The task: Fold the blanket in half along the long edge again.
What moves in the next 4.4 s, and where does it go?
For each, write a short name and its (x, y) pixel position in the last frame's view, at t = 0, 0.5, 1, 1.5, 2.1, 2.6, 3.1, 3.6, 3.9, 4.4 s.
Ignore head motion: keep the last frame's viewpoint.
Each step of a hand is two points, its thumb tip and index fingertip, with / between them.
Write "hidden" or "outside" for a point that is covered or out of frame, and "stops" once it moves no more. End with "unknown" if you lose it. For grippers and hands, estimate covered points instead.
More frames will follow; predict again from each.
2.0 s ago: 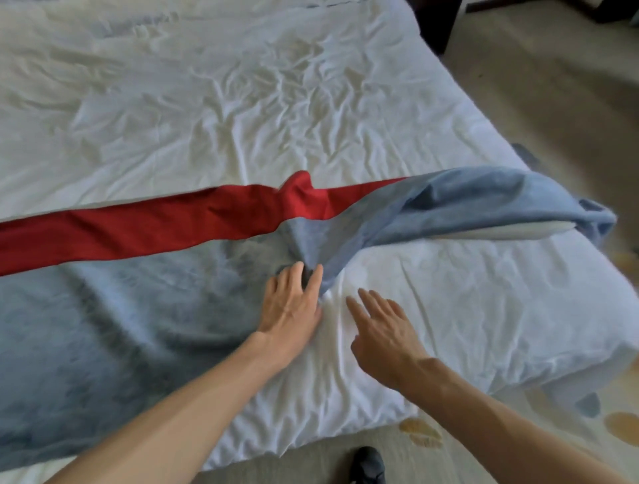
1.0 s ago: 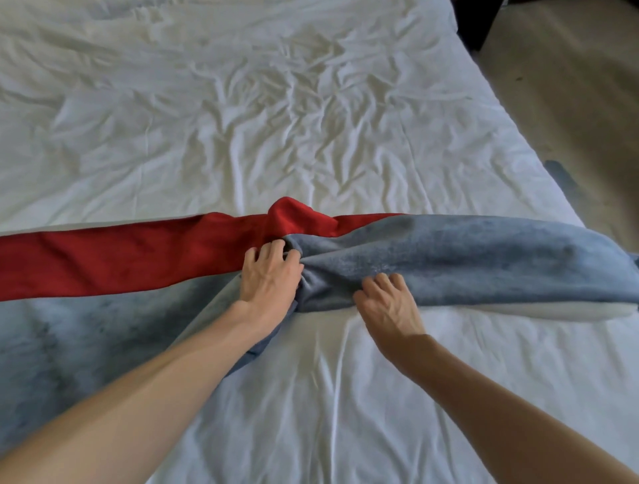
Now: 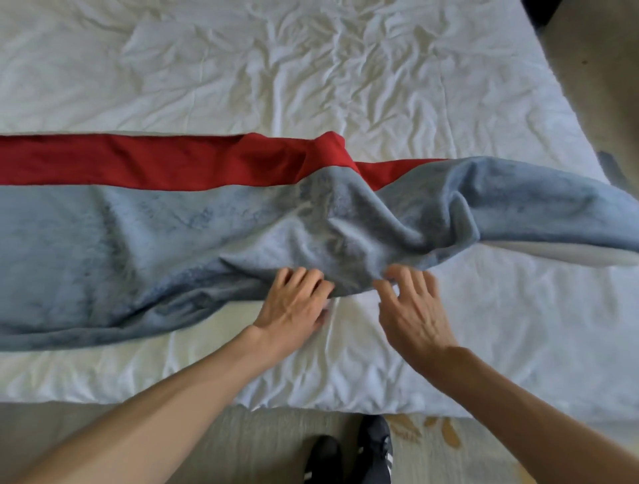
grey-blue blanket with red stripe: (260, 220) (251, 220) (245, 222) (250, 232) (273, 242) (249, 252) (254, 254) (265, 261) (272, 266) (302, 274)
left hand: (322, 308)/(321, 292) (310, 246)/(320, 246) (298, 269)/(319, 269) (345, 291)/(338, 285) (321, 342)/(331, 330) (327, 311)/(323, 324) (350, 353)/(347, 334) (326, 360)/(333, 371) (331, 362)/(336, 370) (402, 387)/(393, 328)
right hand: (398, 304)/(386, 282) (359, 291)/(366, 262) (373, 280)/(362, 266) (382, 301)/(378, 302) (393, 364)/(388, 336) (356, 327)/(365, 307) (375, 351)/(384, 355) (441, 323)/(428, 314) (520, 323)/(512, 306) (479, 400)/(466, 359)

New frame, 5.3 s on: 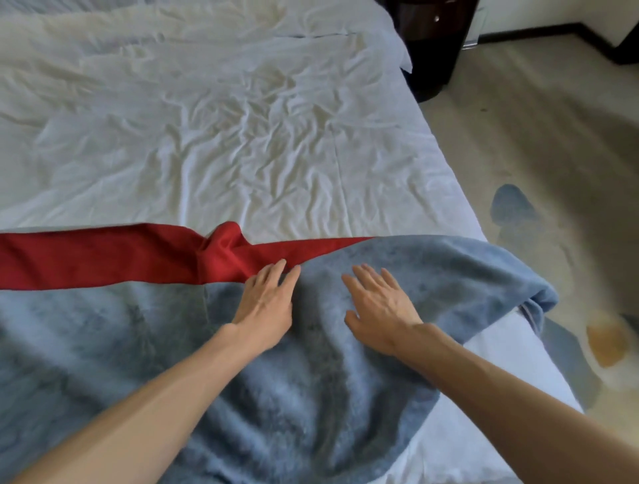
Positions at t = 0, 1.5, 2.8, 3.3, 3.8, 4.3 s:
grey-blue blanket with red stripe: (270, 354) (252, 311) (256, 293) (257, 300) (275, 309) (287, 306)
left hand: (284, 295)/(294, 258) (277, 238)/(283, 223) (263, 208)/(259, 188) (289, 239)/(280, 212) (296, 248)/(287, 221) (365, 301)/(354, 266)
right hand: (348, 306)/(344, 268) (338, 236)/(342, 235) (340, 198)/(345, 204) (305, 232)/(307, 205) (305, 247)/(313, 217) (392, 290)/(385, 259)

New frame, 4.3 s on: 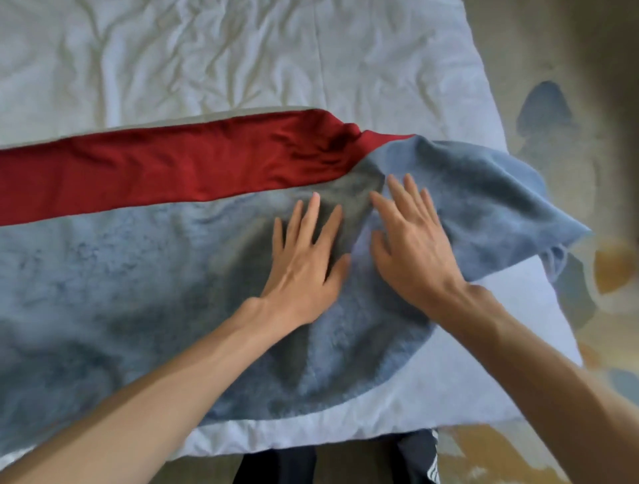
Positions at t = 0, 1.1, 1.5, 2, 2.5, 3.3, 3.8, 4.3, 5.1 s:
grey-blue blanket with red stripe: (250, 259) (296, 296) (288, 296) (310, 299) (352, 331) (376, 337) (361, 305) (347, 294) (338, 244)
left hand: (347, 255)/(335, 207) (438, 280)/(444, 320) (435, 282)/(436, 321) (477, 340)/(465, 335) (532, 374)/(509, 374) (520, 384)/(503, 348) (494, 335)/(465, 285) (462, 277)/(432, 254) (415, 144)/(407, 125)
right hand: (383, 239)/(377, 197) (474, 302)/(497, 253) (506, 278)/(508, 271) (514, 303)/(494, 283) (526, 346)/(529, 314) (593, 409)/(579, 398) (521, 349)/(514, 301) (526, 248)/(515, 248) (476, 138)/(483, 141)

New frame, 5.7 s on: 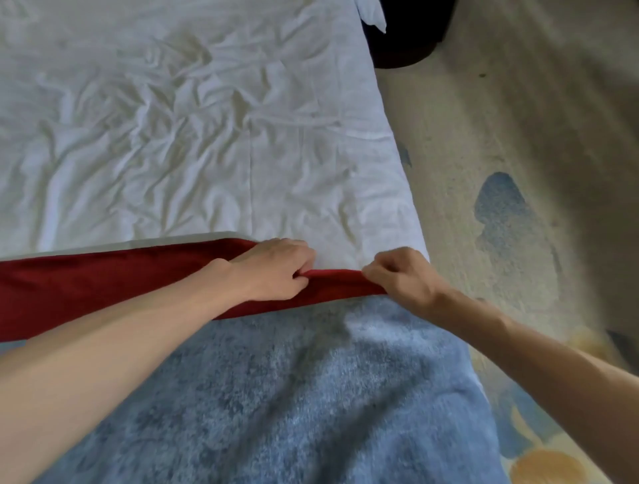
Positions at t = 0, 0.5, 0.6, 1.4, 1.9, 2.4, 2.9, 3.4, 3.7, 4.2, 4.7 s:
grey-blue blanket with red stripe: (255, 369) (251, 383) (252, 382) (260, 370) (260, 371) (248, 355) (279, 358) (316, 355) (339, 348) (350, 351) (358, 348)
left hand: (307, 276)/(297, 274) (320, 287)/(307, 281) (318, 292)/(297, 294) (307, 232)/(316, 201) (331, 276)/(322, 238) (330, 280)/(313, 238) (364, 287)/(358, 244) (409, 258)/(413, 246) (423, 252)/(413, 244) (436, 241)/(428, 244) (449, 235)/(427, 248)
right hand: (363, 267)/(385, 283) (348, 308)/(357, 306) (347, 313)/(359, 311) (361, 224)/(371, 221) (380, 256)/(376, 252) (388, 209)/(391, 212) (417, 250)/(418, 256) (445, 304)/(434, 278) (459, 277)/(438, 271) (456, 295)/(452, 296) (475, 269)/(477, 273)

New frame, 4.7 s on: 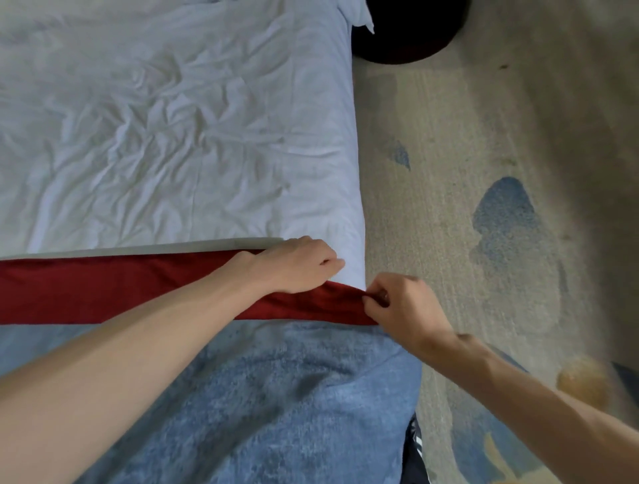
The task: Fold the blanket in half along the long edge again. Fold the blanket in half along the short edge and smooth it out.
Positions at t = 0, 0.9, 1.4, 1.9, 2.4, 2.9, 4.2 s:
grey-blue blanket with red stripe: (230, 364) (216, 364) (221, 364) (213, 363) (147, 396) stops
left hand: (342, 261)/(315, 273) (331, 238)/(331, 247) (323, 258)/(330, 221) (323, 280)/(305, 243) (292, 287)/(272, 256) (236, 370)/(200, 349) outside
right hand: (367, 297)/(369, 301) (366, 273)/(367, 276) (396, 239)/(402, 251) (368, 262)/(381, 246) (306, 289)/(313, 248) (269, 344)/(258, 308) (280, 330)/(258, 310)

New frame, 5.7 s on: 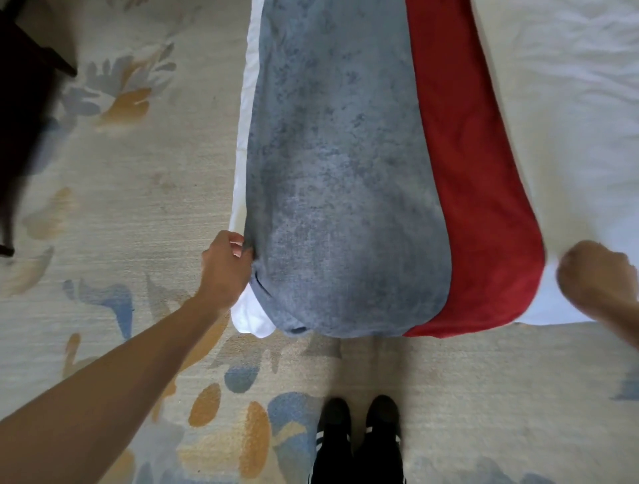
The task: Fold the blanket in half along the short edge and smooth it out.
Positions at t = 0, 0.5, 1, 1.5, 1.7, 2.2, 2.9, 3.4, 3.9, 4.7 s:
grey-blue blanket with red stripe: (374, 175) (378, 173) (377, 173) (377, 173) (375, 173) (369, 171) (368, 183) (368, 183) (368, 183) (377, 205)
left hand: (249, 244)/(242, 239) (246, 237)/(244, 248) (254, 228)/(246, 238) (258, 228)/(242, 222) (251, 225)/(243, 223) (255, 222)/(239, 210) (301, 226)/(280, 197) (321, 249)/(298, 212) (289, 304)/(260, 269) (279, 320)/(281, 321)
right hand: (570, 266)/(575, 276) (542, 226)/(555, 232) (534, 221)/(548, 229) (533, 220)/(555, 222) (544, 216)/(560, 220) (498, 208)/(521, 184) (466, 215)/(490, 185) (439, 243)/(463, 209) (415, 305)/(431, 260) (394, 316)/(415, 271)

